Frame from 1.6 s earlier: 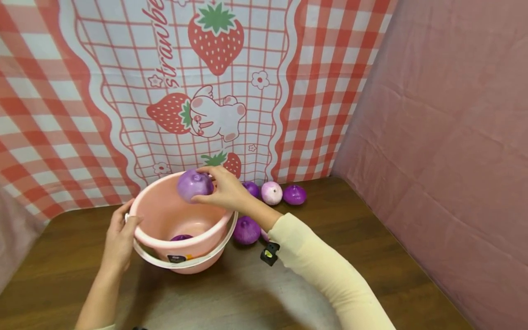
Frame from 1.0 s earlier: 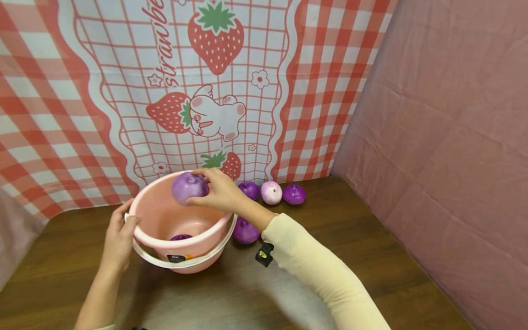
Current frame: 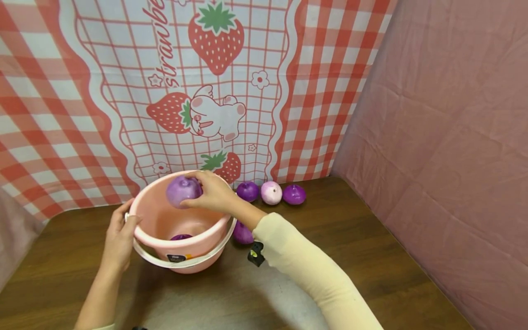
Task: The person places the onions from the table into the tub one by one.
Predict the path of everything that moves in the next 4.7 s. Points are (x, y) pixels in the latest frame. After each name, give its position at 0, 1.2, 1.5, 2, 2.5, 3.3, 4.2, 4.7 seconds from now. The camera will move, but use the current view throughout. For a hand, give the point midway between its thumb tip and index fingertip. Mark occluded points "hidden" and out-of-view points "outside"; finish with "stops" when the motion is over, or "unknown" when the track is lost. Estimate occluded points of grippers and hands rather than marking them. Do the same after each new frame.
light purple onion: (183, 192) (180, 198) (180, 200) (196, 224) stops
right hand: (188, 190) (184, 198) (184, 199) (186, 198) (186, 193) (194, 179) (219, 169) (233, 166)

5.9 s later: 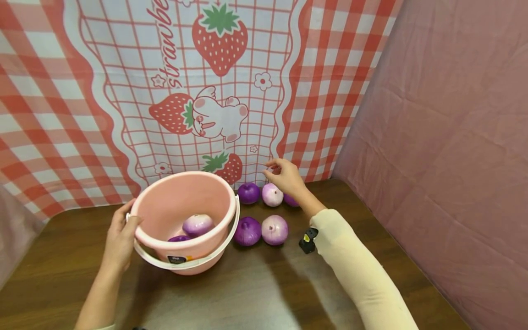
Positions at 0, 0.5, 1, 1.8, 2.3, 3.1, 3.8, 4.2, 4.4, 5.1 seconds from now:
right hand: (269, 169) (286, 172) (293, 176) (302, 187) (305, 193) stops

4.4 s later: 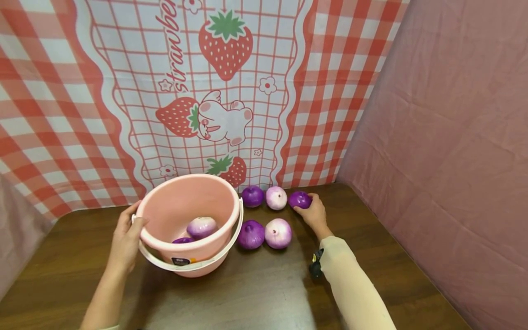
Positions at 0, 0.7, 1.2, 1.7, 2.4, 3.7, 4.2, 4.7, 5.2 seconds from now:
dark purple onion: (300, 200) (300, 196) (301, 192) (302, 190) (303, 185) (298, 180) (295, 179) (288, 176) (281, 175)
right hand: (307, 200) (307, 197) (308, 192) (310, 191) (309, 185) (304, 180) (302, 179) (296, 177) (290, 177)

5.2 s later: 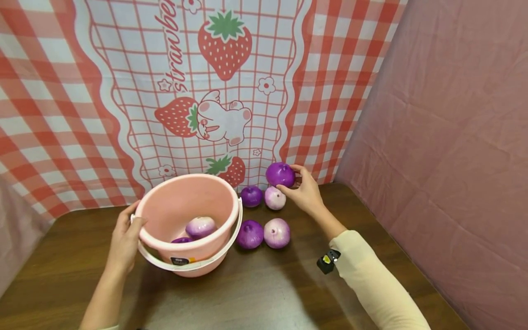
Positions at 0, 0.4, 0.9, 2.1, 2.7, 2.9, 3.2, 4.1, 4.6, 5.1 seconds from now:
dark purple onion: (280, 175) (278, 175) (274, 173) (257, 170) (250, 170) (247, 171) (243, 171) (226, 175) (218, 177) (209, 180)
right hand: (289, 176) (286, 176) (283, 175) (266, 171) (259, 171) (257, 172) (253, 172) (237, 175) (229, 178) (220, 180)

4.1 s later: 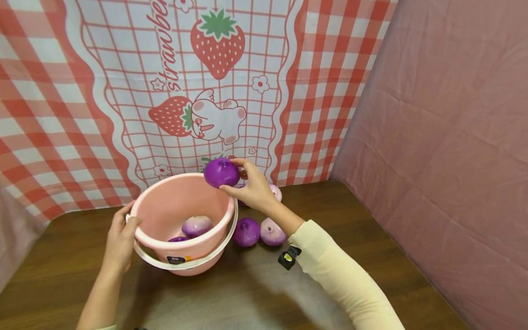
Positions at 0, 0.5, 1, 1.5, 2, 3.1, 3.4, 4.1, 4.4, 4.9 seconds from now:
dark purple onion: (221, 173) (213, 175) (204, 179) (198, 180) (193, 181) (187, 184) (185, 185) (181, 197) (177, 227) (177, 227)
right hand: (231, 174) (223, 177) (214, 179) (208, 179) (203, 181) (196, 184) (194, 184) (190, 186) (191, 188) (200, 185)

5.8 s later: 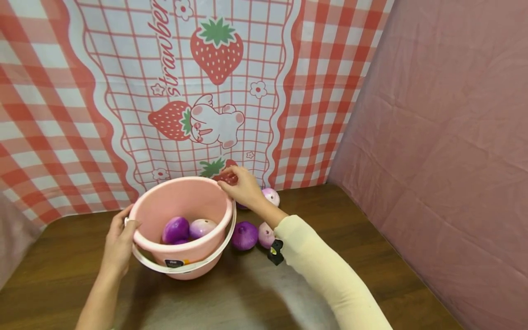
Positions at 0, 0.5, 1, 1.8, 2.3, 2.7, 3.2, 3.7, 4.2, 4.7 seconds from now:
right hand: (226, 178) (247, 177) (260, 180) (273, 188) (275, 192) (276, 196) (276, 197) (275, 198) (275, 199) (271, 198)

